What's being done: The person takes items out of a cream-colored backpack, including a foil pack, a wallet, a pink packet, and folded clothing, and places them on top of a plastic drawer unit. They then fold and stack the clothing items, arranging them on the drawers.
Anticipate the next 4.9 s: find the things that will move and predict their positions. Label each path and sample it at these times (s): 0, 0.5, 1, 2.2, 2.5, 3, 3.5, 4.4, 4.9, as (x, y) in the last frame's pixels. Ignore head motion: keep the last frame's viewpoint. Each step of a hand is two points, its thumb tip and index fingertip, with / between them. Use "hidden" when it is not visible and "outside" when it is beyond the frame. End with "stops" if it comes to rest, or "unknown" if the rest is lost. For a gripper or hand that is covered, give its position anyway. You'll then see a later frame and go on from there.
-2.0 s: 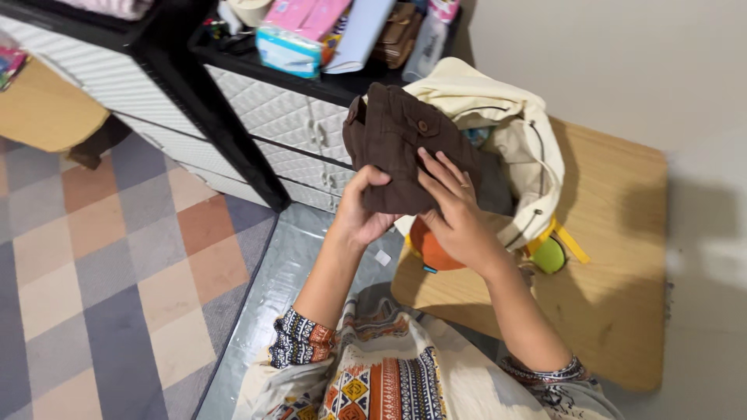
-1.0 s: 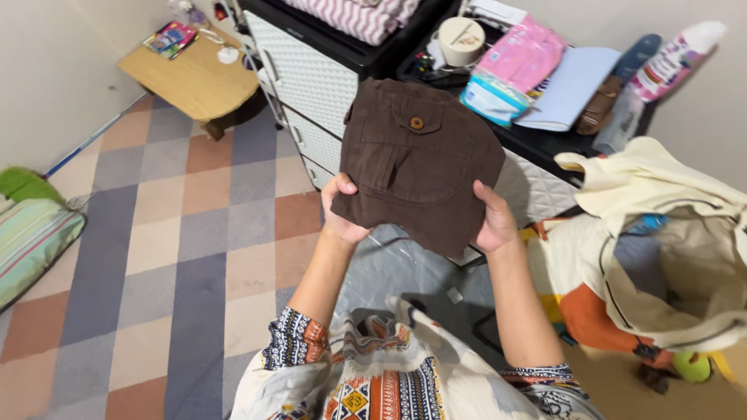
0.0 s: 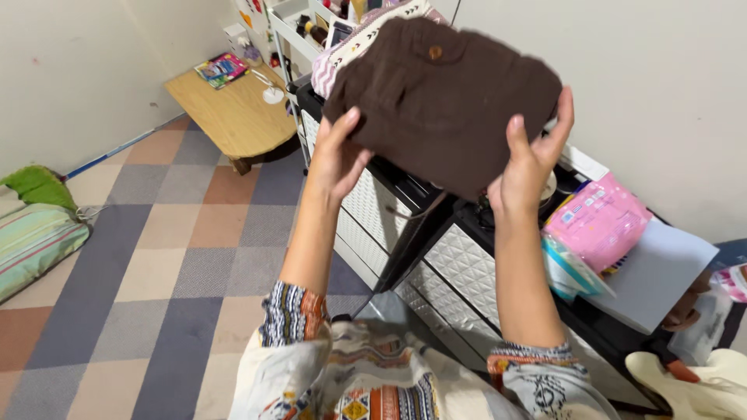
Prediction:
folded brown cargo shorts: (444, 103) (431, 77) (434, 90) stops
left hand: (353, 116)/(353, 91) (350, 51)/(346, 27) (333, 80)/(319, 55) (598, 365)/(614, 353) (649, 419)/(670, 416) outside outside outside outside
right hand: (509, 115)/(566, 83) (446, 102)/(504, 67) (447, 124)/(480, 101) outside/(697, 417) outside outside outside outside outside

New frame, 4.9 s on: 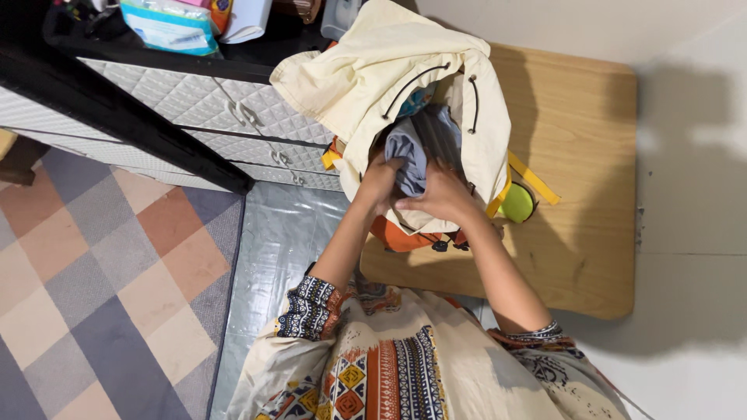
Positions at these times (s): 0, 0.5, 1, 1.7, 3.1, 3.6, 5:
folded plain light blue garment: (407, 157) (423, 160) (297, 223) outside outside outside outside
left hand: (403, 158)/(407, 150) (394, 171)/(376, 114) (308, 246)/(320, 187) (35, 267)/(22, 214) outside outside (12, 136)/outside
right hand: (402, 200)/(428, 152) (449, 167)/(439, 146) (351, 164)/(351, 135) (172, 205)/(195, 158) outside outside (106, 114)/(99, 91)

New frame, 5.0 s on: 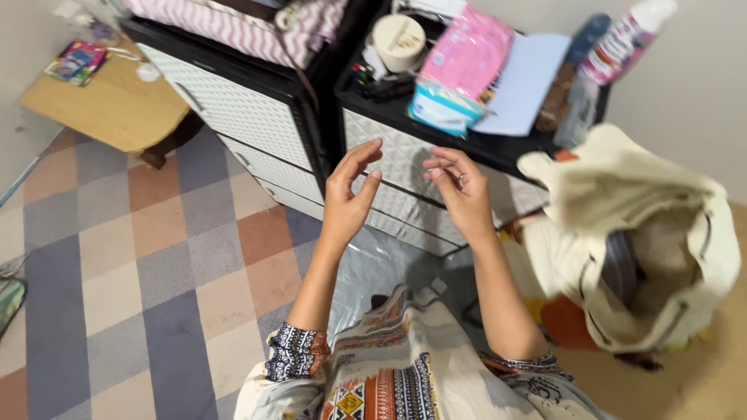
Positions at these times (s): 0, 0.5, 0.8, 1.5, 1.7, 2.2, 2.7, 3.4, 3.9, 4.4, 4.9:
blue and white striped garment: (621, 266) (621, 266) (621, 266) (612, 246) (604, 257) (638, 251) (645, 256) (569, 238) (495, 242) (419, 235) (381, 183)
cream backpack: (630, 245) (630, 245) (630, 245) (592, 211) (595, 213) (619, 214) (607, 208) stops
left hand: (379, 174)/(380, 144) (470, 230)/(482, 212) (555, 268)/(577, 253) (580, 295)/(570, 292) (583, 296)/(572, 288) (623, 297)/(643, 280) (611, 262)/(610, 252) (530, 249)/(558, 234) (451, 270)/(452, 244) (354, 265)/(363, 248) (338, 241)/(327, 213)
right hand: (434, 170)/(433, 151) (550, 239)/(553, 220) (632, 247)/(627, 230) (603, 270)/(578, 251) (609, 266)/(592, 245) (647, 240)/(644, 222) (656, 252)/(645, 241) (663, 265)/(616, 251) (552, 247)/(538, 222) (460, 239)/(448, 200) (416, 188)/(406, 140)

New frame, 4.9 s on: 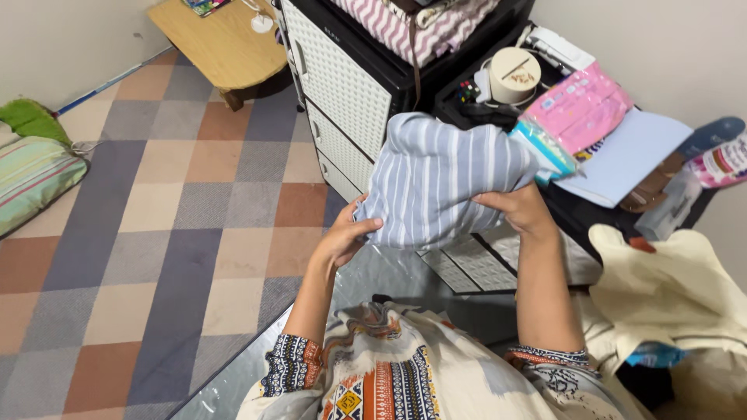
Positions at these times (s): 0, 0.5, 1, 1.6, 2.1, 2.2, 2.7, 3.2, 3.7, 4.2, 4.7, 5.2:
blue and white striped garment: (444, 181) (413, 130) (372, 52) outside outside outside outside outside outside stops
left hand: (380, 221)/(379, 194) (327, 58)/(363, 41) (259, 2)/outside outside outside outside outside outside outside (481, 117)/(493, 97) (557, 221)/(579, 209) (658, 340)/(682, 339)
right hand: (474, 199)/(481, 151) (452, 91)/(454, 60) outside outside outside outside outside outside (410, 44)/(435, 8) (522, 163)/(548, 134) (614, 273)/(634, 257) (716, 353)/(724, 342)

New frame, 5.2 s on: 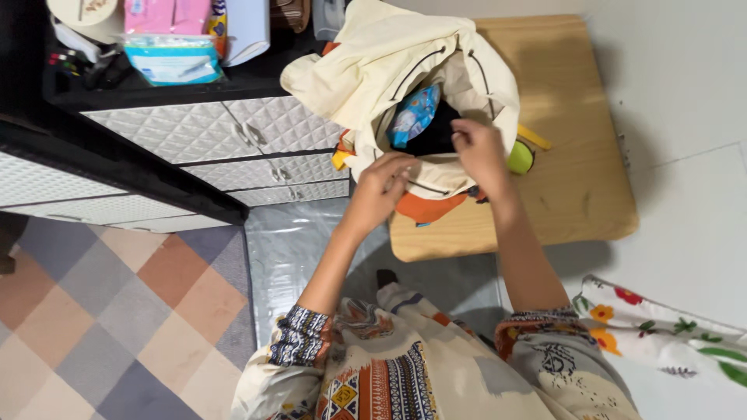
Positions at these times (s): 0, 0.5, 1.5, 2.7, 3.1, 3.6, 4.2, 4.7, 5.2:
blue diaper pack: (414, 114) (414, 114) (464, 124) (262, 40) (186, 2) (170, 28) stops
green notebook: hidden hidden hidden hidden hidden hidden hidden (398, 96) (401, 140)
cream backpack: (420, 105) (430, 109) (434, 108) (405, 123) (405, 123) (405, 123) (405, 123) (425, 118) (428, 130)
left hand: (404, 177)/(413, 162) (440, 183)/(432, 169) (419, 163)/(419, 155) (245, 121)/(212, 87) (165, 62)/(143, 25) (197, 62)/(178, 26) (345, 118)/(341, 96) (366, 147)/(365, 107) (358, 148)/(358, 107)
right hand: (457, 135)/(456, 122) (457, 174)/(443, 170) (474, 140)/(477, 118) (309, 74)/(308, 37) (244, 35)/outside (266, 46)/(257, 29) (429, 70)/(420, 64) (427, 108)/(411, 74) (419, 128)/(410, 121)

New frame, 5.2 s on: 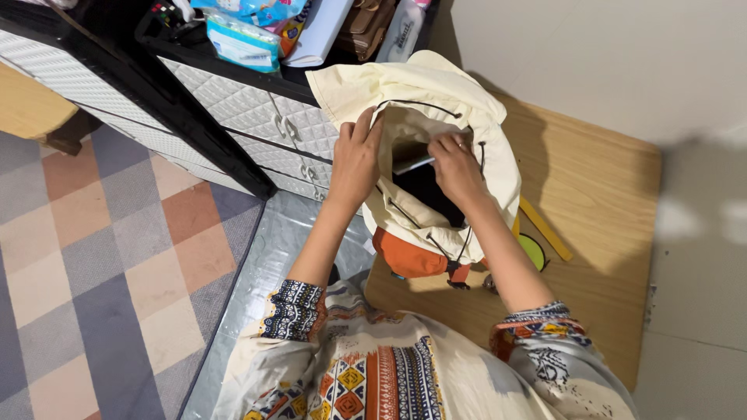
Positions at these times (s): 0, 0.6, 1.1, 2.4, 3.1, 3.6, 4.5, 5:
green notebook: (414, 165) (440, 138) (378, 71) (272, 0) (272, 0) hidden hidden hidden
black garment: (426, 192) (426, 192) (426, 192) (426, 192) (426, 192) (426, 192) (418, 190) (415, 174)
cream backpack: (434, 163) (425, 175) (414, 173) (414, 173) (414, 173) (419, 151) (418, 159) (412, 153)
left hand: (367, 153)/(380, 116) (401, 165)/(399, 147) (324, 120)/(333, 111) (238, 64)/(230, 29) (384, 188)/(375, 185) (361, 198)/(372, 157) (402, 232)/(396, 222) (392, 210)/(391, 193)
right hand: (437, 161)/(431, 150) (468, 119)/(487, 113) (390, 137)/(404, 83) (313, 47)/(313, 32) (437, 174)/(426, 171) (426, 221)/(418, 215) (439, 200)/(423, 180) (456, 161)/(451, 141)

